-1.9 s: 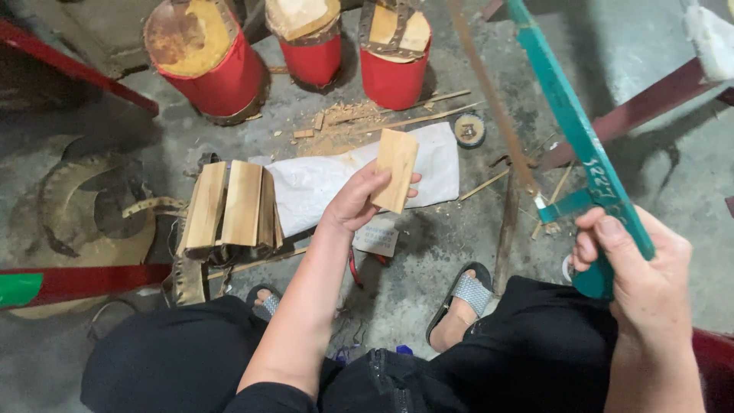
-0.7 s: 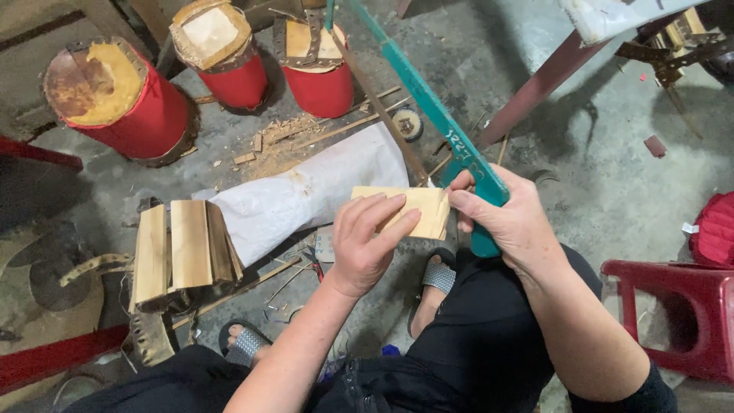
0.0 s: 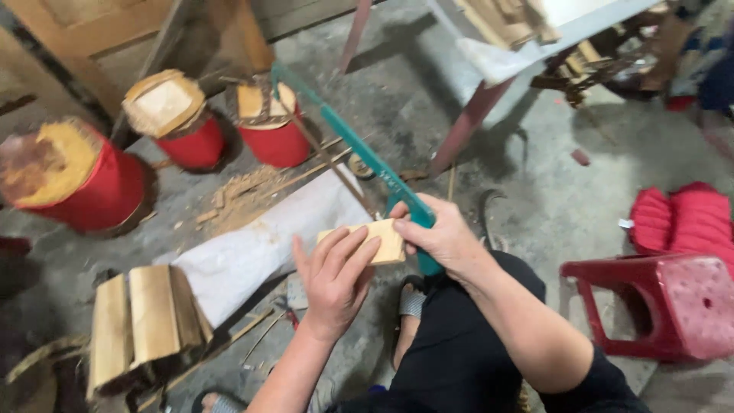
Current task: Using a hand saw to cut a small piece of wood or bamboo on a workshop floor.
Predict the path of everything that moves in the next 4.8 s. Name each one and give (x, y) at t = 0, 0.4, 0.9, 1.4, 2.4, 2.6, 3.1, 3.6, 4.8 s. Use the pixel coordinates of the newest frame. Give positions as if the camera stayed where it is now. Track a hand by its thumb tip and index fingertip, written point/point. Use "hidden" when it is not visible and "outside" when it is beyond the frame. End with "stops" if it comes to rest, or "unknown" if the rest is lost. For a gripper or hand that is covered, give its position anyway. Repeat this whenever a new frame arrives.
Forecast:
green hacksaw: (350, 155) (369, 160) (368, 163) (364, 172) (333, 193) (312, 218) (265, 232) (259, 246) (266, 259)
small flat piece of wood: (365, 243) (342, 222) (252, 260) (252, 258) (255, 246) (256, 245) (253, 245) stops
left hand: (370, 255)/(379, 241) (334, 236)/(331, 210) (236, 254)/(236, 257) (239, 244)/(238, 250) (246, 236)/(231, 225) (247, 235)/(231, 221) (242, 235)/(219, 217) (238, 236)/(213, 219) (239, 232)/(223, 220)
right hand: (391, 225)/(395, 216) (403, 214)/(402, 221) (407, 214)/(403, 227) (414, 228)/(408, 238) (398, 267)/(392, 267) (362, 278)/(357, 278) (310, 285)/(307, 280) (307, 302)/(310, 293) (329, 317)/(325, 310)

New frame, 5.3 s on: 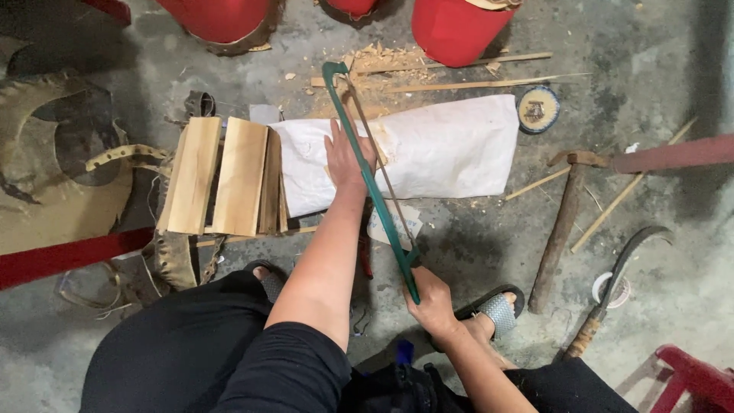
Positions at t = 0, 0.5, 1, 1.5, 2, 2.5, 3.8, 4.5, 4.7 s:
green hacksaw: (372, 181) (378, 190) (370, 164) (362, 148) (376, 179) (381, 180) (368, 154) (379, 170) (355, 112)
left hand: (358, 140)/(344, 107) (358, 139)/(344, 114) (359, 139)/(344, 115) (361, 139)/(343, 116) (357, 135)/(339, 110) (338, 143)/(320, 119) (348, 127)/(334, 104) (350, 134)/(333, 104) (349, 134)/(332, 105)
right hand: (408, 280)/(413, 291) (414, 290)/(415, 291) (406, 264)/(407, 267) (397, 250)/(404, 252) (414, 279)/(413, 283) (420, 278)/(420, 286) (403, 253)/(406, 251) (413, 271)/(413, 278) (387, 213)/(394, 221)

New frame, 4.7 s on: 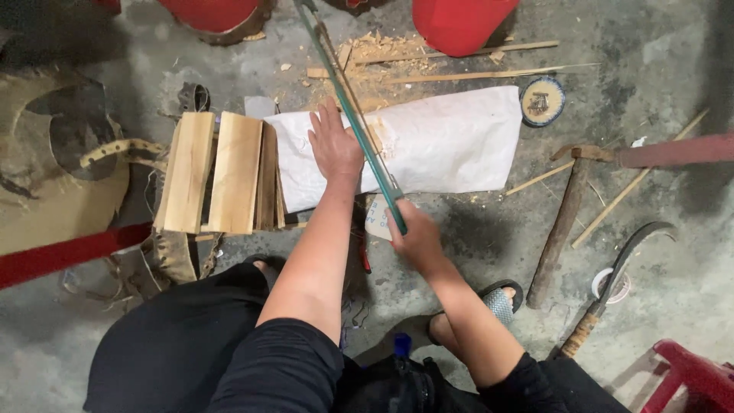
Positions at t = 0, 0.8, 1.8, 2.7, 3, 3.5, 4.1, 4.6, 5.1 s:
green hacksaw: (351, 109) (376, 168) (370, 157) (348, 110) (363, 140) (364, 139) (350, 134) (356, 145) (375, 143)
small flat piece of wood: (352, 145) (353, 144) (355, 143) (354, 143) (355, 142) (356, 143) (361, 140) (366, 159) (366, 163)
left hand: (345, 130)/(328, 99) (346, 130)/(328, 99) (347, 128)/(329, 98) (346, 130)/(328, 101) (347, 130)/(330, 98) (347, 131)/(330, 99) (347, 127)/(332, 105) (345, 144)/(335, 122) (342, 148)/(334, 129)
right hand: (383, 213)/(391, 220) (407, 269)/(408, 275) (402, 261)/(404, 266) (375, 218)/(384, 222) (389, 244)/(393, 246) (389, 240)/(390, 249) (382, 237)/(389, 239) (389, 245)/(398, 249) (417, 244)/(418, 238)

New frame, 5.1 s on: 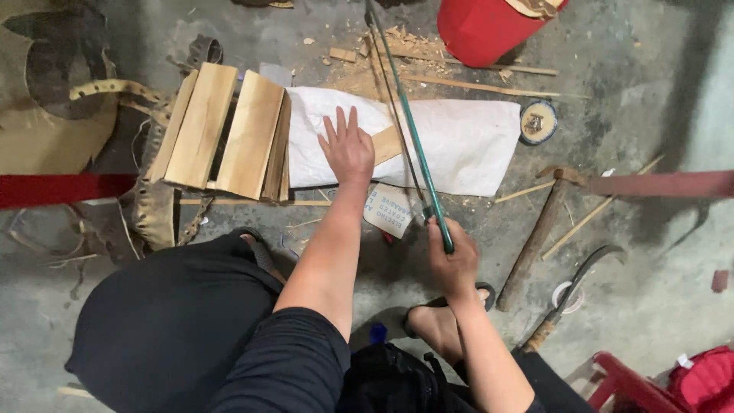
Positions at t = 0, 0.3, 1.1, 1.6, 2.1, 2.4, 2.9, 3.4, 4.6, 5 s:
green hacksaw: (406, 124) (393, 135) (422, 122) (419, 123) (417, 124) (416, 125) (383, 136) (392, 147) (383, 128) (392, 156)
small flat piece of wood: (378, 147) (378, 144) (390, 133) (389, 132) (385, 135) stops
left hand: (358, 129)/(353, 109) (362, 126)/(358, 101) (381, 117)/(377, 91) (379, 115)/(369, 89) (374, 118)/(368, 91) (373, 119)/(364, 88) (380, 115)/(366, 95) stops
right hand: (432, 226)/(432, 221) (420, 236)/(420, 231) (438, 221)/(432, 226) (434, 222)/(431, 227) (429, 225)/(425, 236) (430, 226)/(428, 232) (406, 238)/(410, 236) (416, 247)/(420, 242) (403, 230)/(409, 228) (416, 258)/(415, 263)

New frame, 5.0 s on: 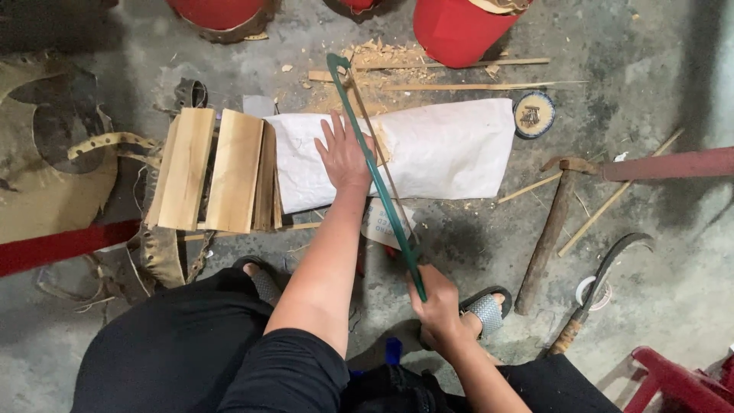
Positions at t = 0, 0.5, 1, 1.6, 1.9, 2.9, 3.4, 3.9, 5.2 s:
green hacksaw: (376, 174) (380, 177) (377, 169) (383, 174) (357, 120) (378, 168) (380, 173) (363, 147) (382, 179)
right hand: (412, 275)/(412, 281) (416, 280)/(421, 292) (410, 273)/(414, 276) (416, 279)/(418, 281) (392, 224)/(398, 224) (412, 266)/(412, 272) (417, 272)/(416, 275) (395, 252)/(403, 240) (413, 285)/(417, 289)

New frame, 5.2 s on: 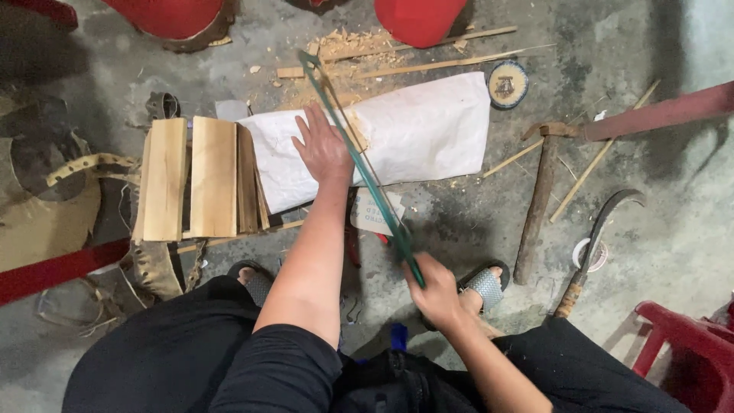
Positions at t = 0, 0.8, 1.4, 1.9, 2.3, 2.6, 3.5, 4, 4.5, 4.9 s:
green hacksaw: (360, 166) (367, 172) (355, 160) (339, 121) (328, 122) (361, 179) (327, 111) (335, 122) (351, 163) (353, 164)
right hand: (404, 267)/(409, 271) (416, 268)/(414, 265) (404, 261)/(406, 263) (374, 218)/(382, 218) (362, 222)/(371, 225) (401, 286)/(407, 283) (363, 211)/(371, 215) (371, 222)/(377, 222) (388, 264)/(394, 266) (394, 262)/(400, 267)

